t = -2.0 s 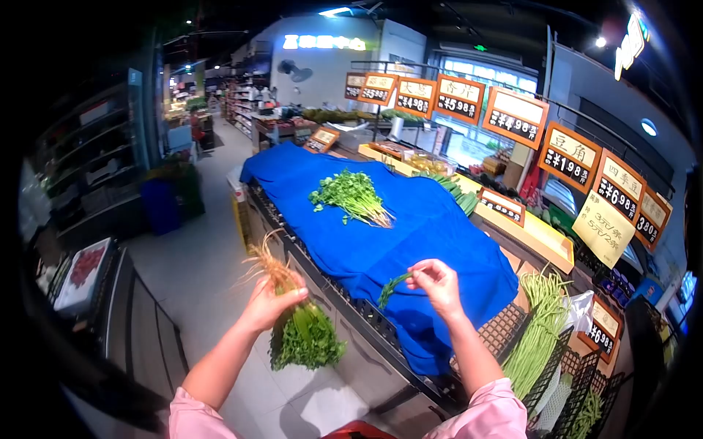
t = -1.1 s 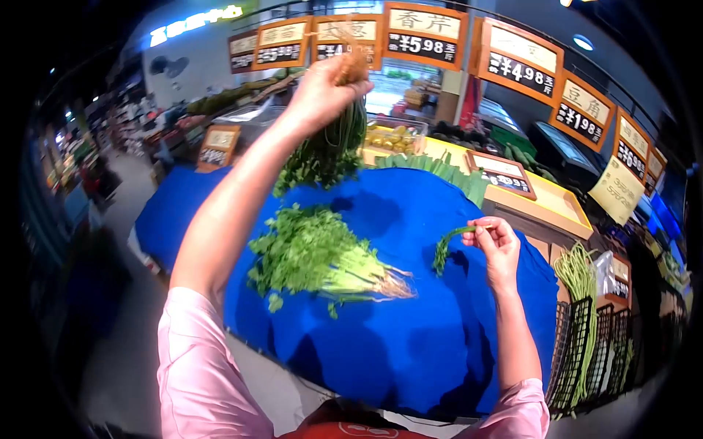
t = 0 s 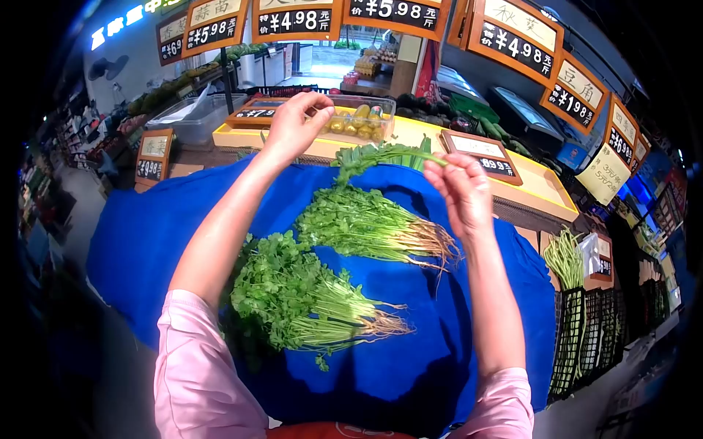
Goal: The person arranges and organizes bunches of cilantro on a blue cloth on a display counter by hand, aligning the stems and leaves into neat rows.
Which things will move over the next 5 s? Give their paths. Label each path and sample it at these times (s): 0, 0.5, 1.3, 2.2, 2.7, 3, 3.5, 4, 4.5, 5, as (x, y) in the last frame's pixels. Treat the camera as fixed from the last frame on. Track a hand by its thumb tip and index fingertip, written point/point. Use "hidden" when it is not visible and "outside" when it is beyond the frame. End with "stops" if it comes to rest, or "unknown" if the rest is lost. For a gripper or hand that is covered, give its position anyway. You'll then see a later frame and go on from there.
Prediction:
bunch of cilantro with roots: (371, 228) (383, 228) (380, 219) (376, 214) (382, 217) (381, 221) (364, 214) (382, 212) (378, 204) (369, 213)
left hand: (334, 114)/(330, 110) (368, 220)/(385, 183) (375, 183)/(380, 161) (363, 183)/(365, 177) (376, 206)/(385, 181) (408, 223)/(426, 182) (336, 125)/(337, 108) (415, 176)/(416, 141) (349, 217)/(354, 214) (337, 207)/(339, 199)
right hand: (449, 165)/(448, 157) (428, 234)/(439, 222) (436, 213)/(441, 209) (427, 203)/(431, 203) (416, 226)/(435, 202) (425, 209)/(431, 192) (421, 228)/(426, 215) (425, 218)/(430, 207) (409, 251)/(416, 241) (404, 275)/(401, 264)

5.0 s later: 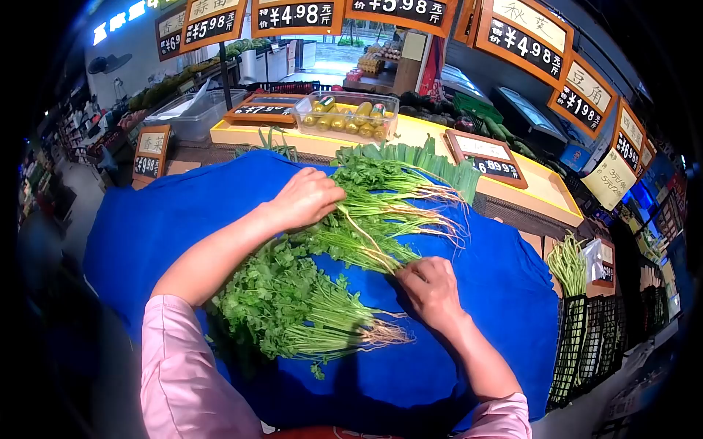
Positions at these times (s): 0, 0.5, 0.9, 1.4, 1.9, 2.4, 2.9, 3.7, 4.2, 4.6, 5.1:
bunch of cilantro with roots: (368, 219) (382, 221) (374, 218) (379, 222) (374, 210) (371, 211) (369, 214) (377, 217) (380, 221) (366, 214) (373, 207)
left hand: (335, 210)/(338, 202) (375, 221)/(379, 208) (348, 177)/(347, 161) (404, 197)/(410, 178) (348, 207)/(351, 179) (325, 187)/(338, 168) (322, 207)/(329, 194) (362, 273)/(378, 262) (364, 276)/(374, 272) (381, 279)/(396, 270) (374, 271)/(394, 261)
right hand: (404, 284)/(401, 273) (437, 231)/(442, 213) (441, 232)/(442, 225) (436, 234)/(439, 228) (451, 210)/(462, 202) (438, 204)/(440, 201) (433, 241)/(439, 223) (432, 219)/(437, 214) (428, 267)/(434, 262) (423, 210)/(428, 206) (427, 224)/(432, 226)

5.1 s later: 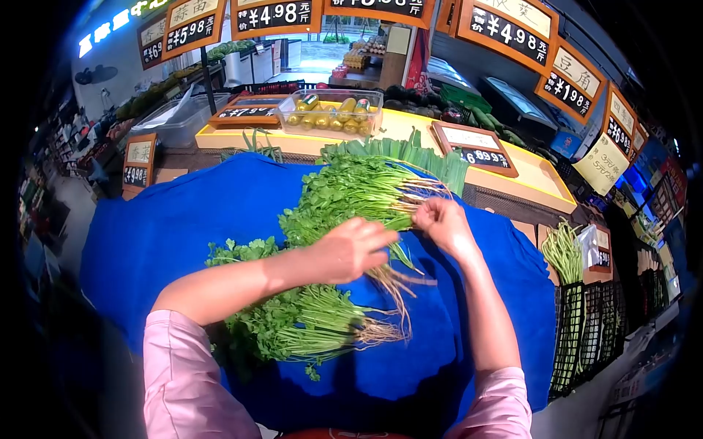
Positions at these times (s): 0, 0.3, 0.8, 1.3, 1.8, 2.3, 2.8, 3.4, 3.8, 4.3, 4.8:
bunch of cilantro with roots: (358, 204) (365, 202) (364, 196) (368, 194) (346, 195) (372, 215) (368, 214) (366, 215) (367, 211) (363, 226) (366, 216)
left hand: (362, 269)/(382, 258) (378, 277)/(394, 266) (350, 244)/(363, 225) (339, 219)/(339, 198) (302, 159)/(305, 134) (325, 228)/(324, 215) (331, 210)/(316, 206) (320, 257)/(321, 245) (328, 249)/(325, 236) (329, 273)/(334, 271) (337, 276)/(349, 258)
right hand: (414, 218)/(419, 220) (426, 226)/(431, 204) (404, 229)/(408, 193) (403, 220)/(408, 193) (402, 220)/(408, 188) (443, 238)/(445, 225) (415, 238)/(415, 239) (399, 271)/(405, 260) (393, 250)/(398, 248) (415, 291)/(416, 273) (386, 297)/(389, 268)

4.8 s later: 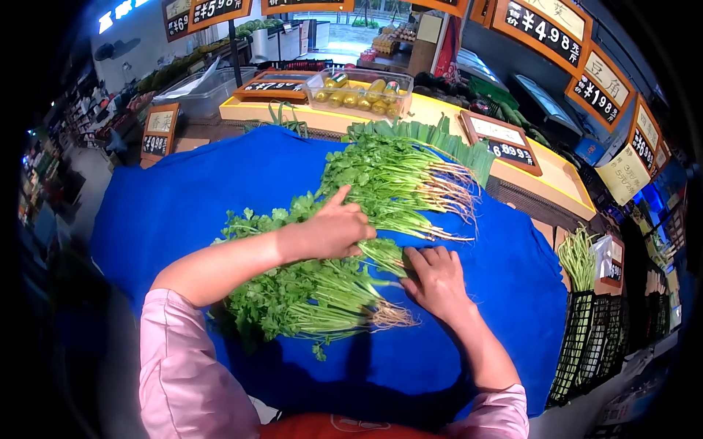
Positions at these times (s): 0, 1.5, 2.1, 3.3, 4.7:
left hand: (356, 254)/(370, 237) (369, 219)/(373, 210) (361, 206)/(362, 192) (340, 206)/(347, 194) (347, 184)/(352, 168)
right hand: (403, 281)/(410, 251) (424, 229)/(425, 225) (439, 201)/(442, 188) (441, 218)/(444, 202) (453, 200)/(455, 193)

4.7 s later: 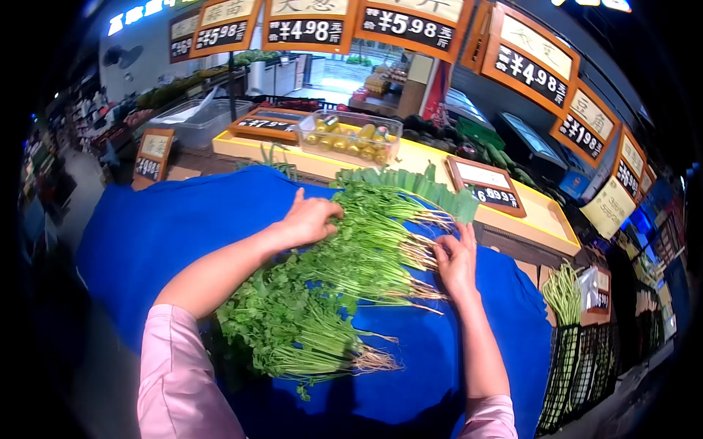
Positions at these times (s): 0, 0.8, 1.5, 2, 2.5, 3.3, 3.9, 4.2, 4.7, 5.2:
small thin cilantro stem scrap: hidden hidden hidden hidden hidden hidden (466, 260) (469, 319) (460, 393) (469, 414)
left hand: (333, 232)/(339, 217) (350, 188)/(351, 185) (350, 244)/(356, 233) (359, 236)/(360, 232) (360, 238)/(363, 226) (372, 249)/(370, 243) (347, 224)/(351, 219) (382, 301)/(384, 282) (372, 317)/(383, 293) (389, 278)/(386, 279)
right hand: (437, 249)/(439, 242) (425, 219)/(429, 215) (408, 230)/(416, 231) (415, 235)/(420, 226) (389, 244)/(390, 240) (411, 235)/(414, 234) (479, 273)/(480, 270) (482, 334)/(483, 333) (469, 410)/(472, 408) (476, 427)/(477, 427)

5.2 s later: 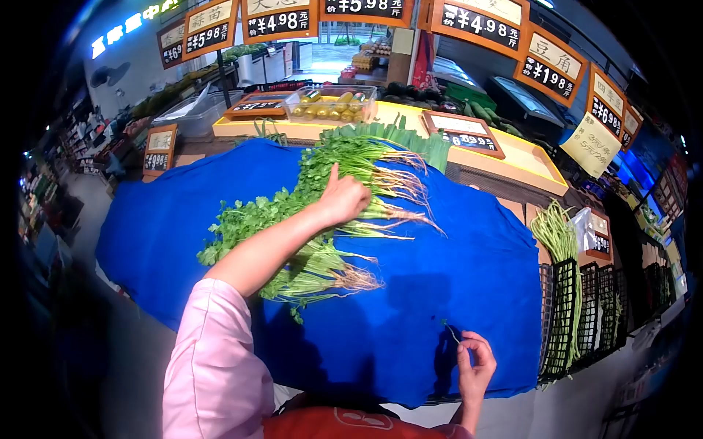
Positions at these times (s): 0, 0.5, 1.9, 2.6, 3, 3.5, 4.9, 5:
bunch of cilantro with roots: (358, 182) (362, 191) (365, 189) (374, 186) (353, 184) (352, 188) (300, 190) (300, 190)
small thin cilantro stem scrap: (451, 331) (449, 328) (459, 322) (462, 320) (445, 316) (441, 317) (349, 337) hidden
left hand: (363, 205)/(360, 206) (349, 234)/(348, 223) (329, 158)/(327, 152) (374, 221)/(374, 202) (360, 226)/(371, 209) (349, 236)/(346, 209) (243, 235)/(243, 231) (244, 243)/(244, 239)
right hand: (460, 347)/(462, 346) (458, 344)/(460, 344) (467, 338)/(468, 337) (468, 336)/(469, 335) (456, 331)/(456, 330) (452, 334)/(452, 331) (357, 342)/(358, 347) (353, 331)/(354, 338)

